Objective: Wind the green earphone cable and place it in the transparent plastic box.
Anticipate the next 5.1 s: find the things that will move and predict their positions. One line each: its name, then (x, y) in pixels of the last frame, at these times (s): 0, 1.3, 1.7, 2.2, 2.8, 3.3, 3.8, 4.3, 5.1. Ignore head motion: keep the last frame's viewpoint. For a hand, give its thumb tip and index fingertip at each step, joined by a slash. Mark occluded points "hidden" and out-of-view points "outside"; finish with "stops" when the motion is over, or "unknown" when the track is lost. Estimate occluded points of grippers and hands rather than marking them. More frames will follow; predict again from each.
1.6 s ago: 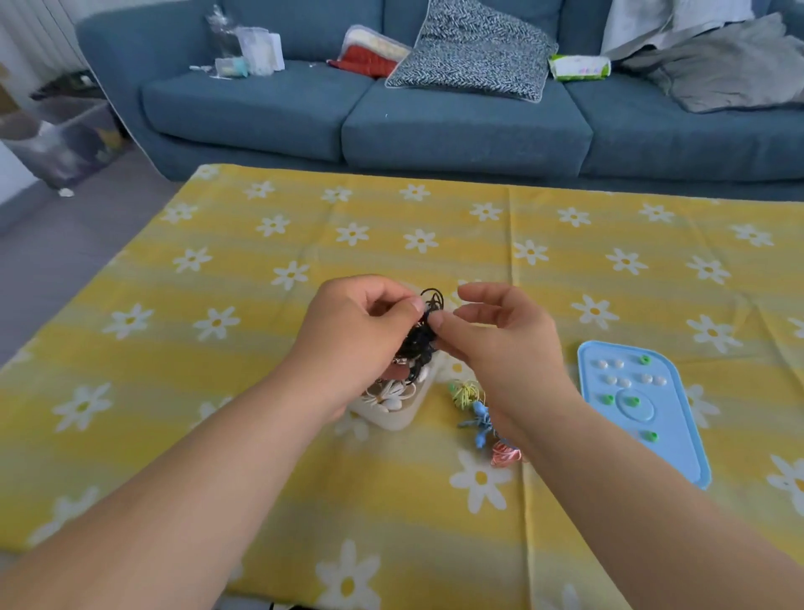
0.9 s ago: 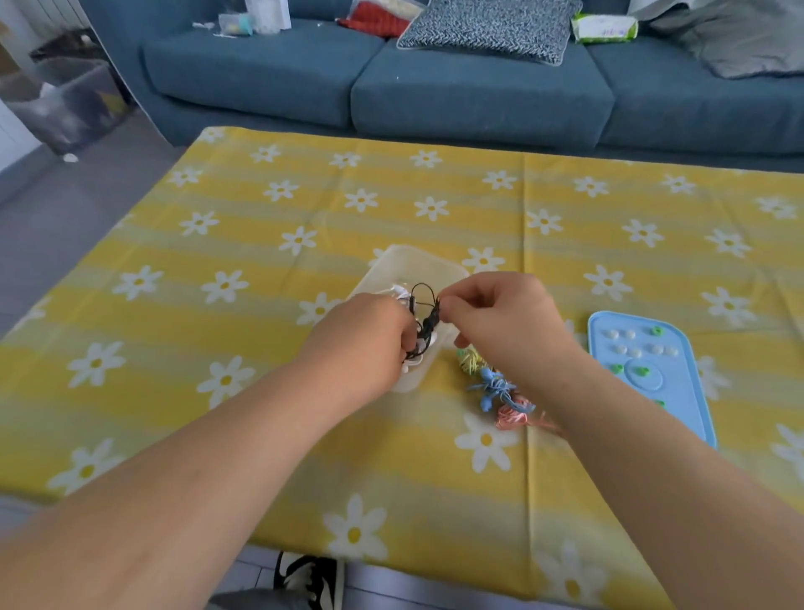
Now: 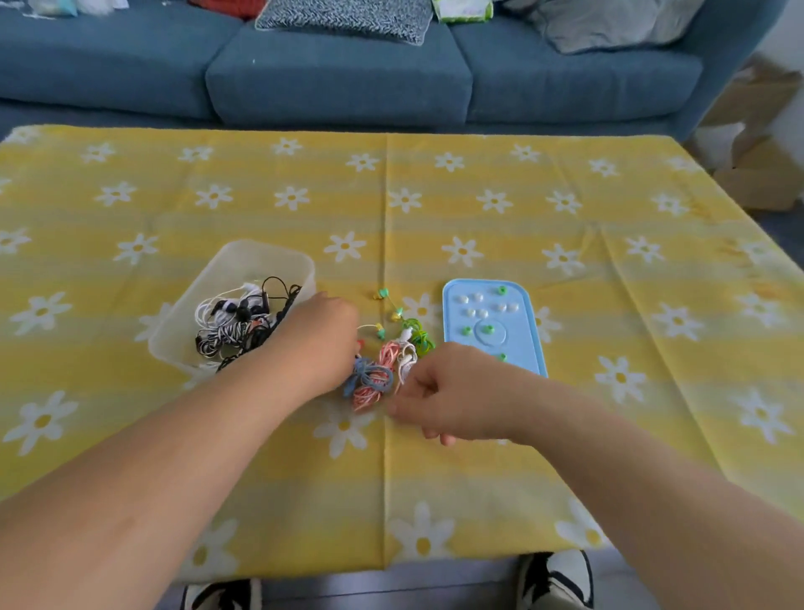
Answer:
pale yellow-green earphones: hidden (450, 440) (483, 417) (480, 405) (468, 383) (463, 390) (423, 386) (369, 363) (375, 354)
green ear tip: (501, 357) (501, 357) (501, 357) (501, 357) (501, 357) (501, 357) (465, 331) (411, 292) (417, 287)
left hand: (354, 335)/(346, 339) (489, 392)/(483, 384) (494, 368)/(510, 371) (503, 377)/(504, 352) (485, 331)/(493, 324) (479, 335)/(486, 332) (440, 324)/(452, 323) (385, 305)/(384, 291) (393, 293)/(399, 282)
right hand: (393, 404)/(427, 424) (495, 421)/(470, 419) (513, 397)/(497, 383) (506, 377)/(489, 362) (501, 366)/(505, 355) (548, 332)/(536, 329) (480, 342)/(478, 330) (421, 304)/(409, 297) (425, 296)/(412, 291)

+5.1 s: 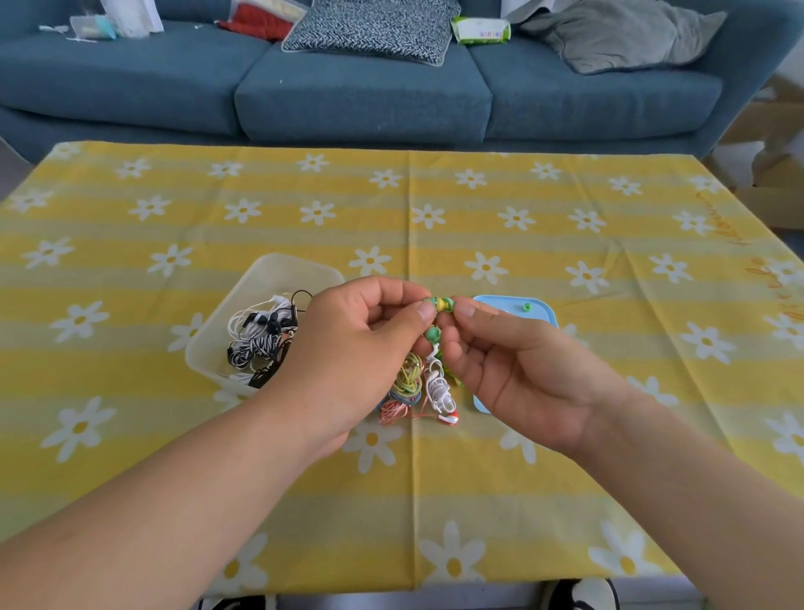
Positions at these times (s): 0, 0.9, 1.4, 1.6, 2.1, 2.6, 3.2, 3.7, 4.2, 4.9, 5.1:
pale yellow-green earphones: (408, 371) (420, 368) (455, 377) (451, 378) (455, 372) (462, 376) (485, 371) (478, 365) (463, 361) (456, 367) (454, 367)
green ear tip: (448, 304) (452, 303) (483, 312) (474, 314) (456, 316) (454, 321) (489, 308) (482, 306) (467, 293) (456, 298) (453, 294)
green ear tip: hidden hidden hidden hidden hidden hidden (508, 323) (500, 320) (480, 310) (470, 314) (468, 309)
left hand: (424, 310)/(430, 300) (433, 308)/(436, 300) (471, 320)/(472, 311) (463, 323)/(461, 314) (449, 329)/(443, 314) (449, 342)/(444, 317) (487, 333)/(476, 304) (479, 326)/(470, 302) (465, 315)/(457, 293) (454, 320)/(443, 296) (450, 318)/(438, 293)
right hand: (458, 314)/(443, 308) (463, 312)/(452, 312) (492, 322)/(479, 314) (522, 309)/(516, 309) (526, 343)/(520, 334) (563, 344)/(565, 339) (516, 343)/(503, 327) (509, 340)/(496, 328) (493, 331)/(481, 318) (488, 336)/(476, 318) (482, 342)/(480, 306)

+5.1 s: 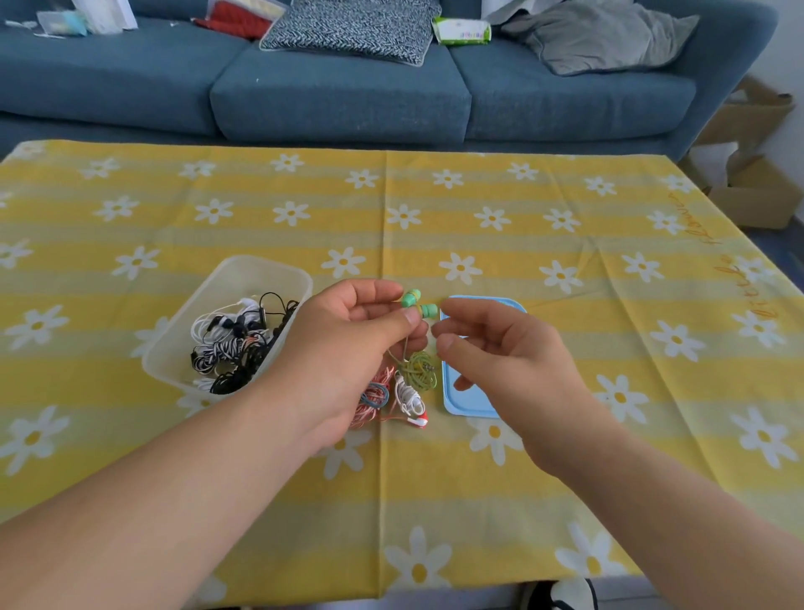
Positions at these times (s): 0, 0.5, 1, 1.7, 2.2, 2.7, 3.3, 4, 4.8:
pale yellow-green earphones: (420, 370) (388, 333) (216, 311) (210, 346) stops
bright green earphones: hidden hidden hidden (406, 363) (415, 364) (417, 338) (366, 253) (345, 253) (332, 247)
white earphones: (408, 397) (408, 397) (408, 397) (408, 397) (408, 397) (419, 401) (429, 388) stops
green ear tip: (415, 296) (362, 300) hidden hidden hidden hidden hidden hidden hidden
green ear tip: (431, 311) (374, 313) hidden hidden hidden hidden hidden hidden hidden
left hand: (412, 319)/(401, 294) (359, 314)/(377, 291) (210, 315)/(216, 291) (321, 380)/(332, 373) (376, 354)/(435, 341) (420, 362)/(405, 333) (385, 231)/(397, 258) (372, 318)/(382, 281) (387, 287)/(395, 255)
right hand: (444, 344)/(443, 308) (401, 332)/(401, 353) (311, 310)/(300, 295) (403, 326)/(397, 319) (441, 375)/(434, 382) (428, 405)/(437, 416) (413, 354)/(400, 298) (419, 315)/(396, 288) (431, 305)/(406, 316)

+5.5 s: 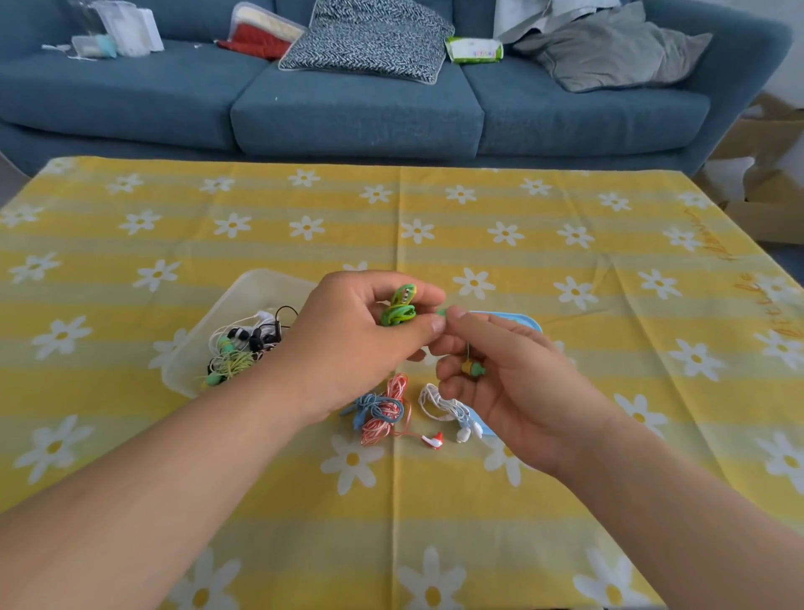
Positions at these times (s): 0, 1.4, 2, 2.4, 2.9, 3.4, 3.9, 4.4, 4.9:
bright green earphones: (400, 308) (411, 304) (434, 315) (411, 324) (381, 305) (384, 302) (387, 300) (392, 298) (396, 299)
green ear tip: (482, 365) (482, 365) (482, 365) (468, 342) (445, 307) (448, 303) (450, 300) (455, 299) (450, 295)
left hand: (437, 323)/(439, 299) (454, 302)/(457, 295) (461, 322)/(464, 320) (441, 329)/(446, 326) (425, 310)/(426, 303) (430, 303)/(430, 298) (431, 299)/(434, 296) (435, 295)/(438, 294) (435, 290)/(436, 289)
right hand: (446, 317)/(431, 332) (461, 338)/(448, 334) (530, 346)/(520, 344) (490, 362)/(480, 366) (455, 320)/(444, 312) (453, 319)/(444, 310) (454, 317)/(447, 306) stops

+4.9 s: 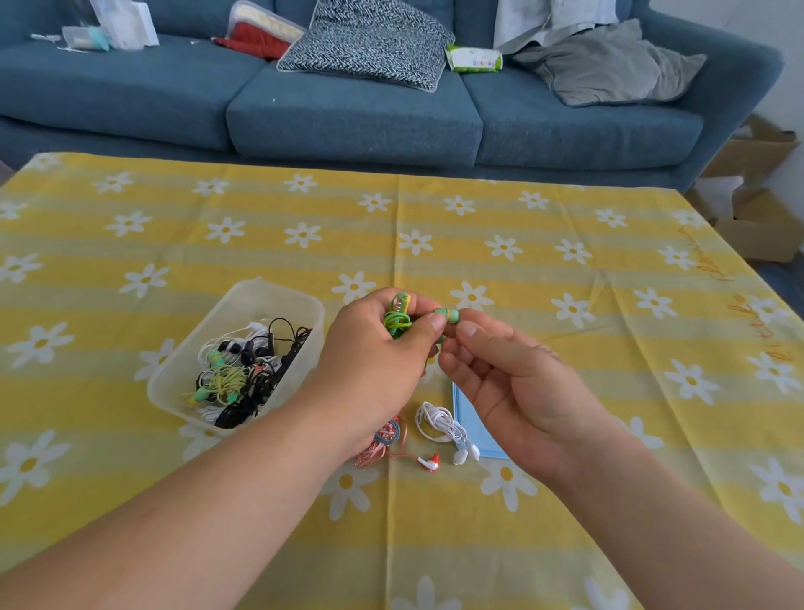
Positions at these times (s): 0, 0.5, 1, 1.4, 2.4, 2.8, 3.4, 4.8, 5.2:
bright green earphones: (398, 319) (411, 319) (426, 323) (428, 326) (368, 318) (352, 312) (351, 310) (361, 315) (342, 317)
green ear tip: (452, 316) (471, 315) (496, 320) (490, 322) (419, 302) (401, 291) (395, 290) (408, 297) (376, 305)
green ear tip: (514, 342) (514, 342) (514, 342) (514, 342) (457, 322) (424, 310) (414, 310) (422, 318) (393, 324)
left hand: (437, 310)/(438, 308) (455, 313)/(458, 309) (478, 322)/(478, 316) (480, 334)/(475, 320) (421, 329)/(410, 304) (408, 323)/(396, 291) (402, 321)/(387, 291) (410, 329)/(397, 298) (379, 332)/(369, 303)
right hand: (461, 335)/(453, 323) (488, 340)/(475, 325) (515, 354)/(498, 329) (556, 340)/(539, 321) (469, 316)/(466, 308) (433, 323)/(424, 317) (427, 328)/(417, 316) (440, 321)/(426, 324) (408, 330)/(392, 327)

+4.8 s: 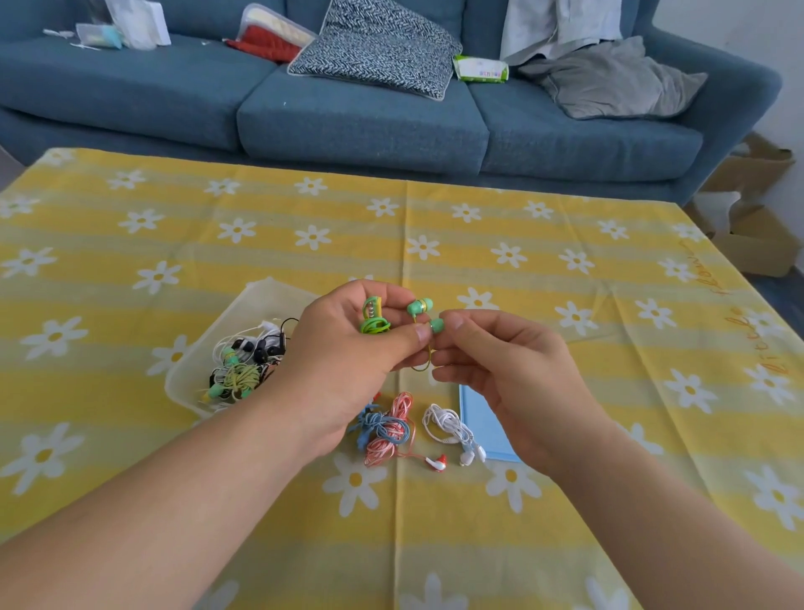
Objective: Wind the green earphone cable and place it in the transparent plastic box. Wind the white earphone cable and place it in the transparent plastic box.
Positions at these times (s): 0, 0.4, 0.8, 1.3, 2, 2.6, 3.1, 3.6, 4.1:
bright green earphones: (374, 319) (357, 321) (248, 336) (299, 327) (276, 346) stops
white earphones: (451, 428) (451, 428) (451, 428) (451, 428) (457, 443) (454, 399) (453, 395) (469, 395) (468, 406)
green ear tip: (427, 304) (397, 311) hidden hidden hidden hidden hidden hidden hidden
green ear tip: (437, 325) (408, 330) hidden hidden hidden hidden hidden hidden hidden
left hand: (425, 335)/(414, 305) (395, 337)/(386, 309) (244, 349)/(245, 326) (265, 318)/(271, 297) (444, 433)/(470, 414) (479, 394)/(492, 378) (488, 360)/(498, 372) (503, 363)/(519, 373) (492, 369)/(491, 367)
right hand: (454, 328)/(441, 331) (423, 336)/(407, 333) (322, 346)/(303, 338) (356, 336)/(338, 333) (498, 424)/(487, 434) (498, 419)/(493, 379) (498, 383)/(492, 378) (505, 390)/(496, 395) (549, 372)/(542, 353)

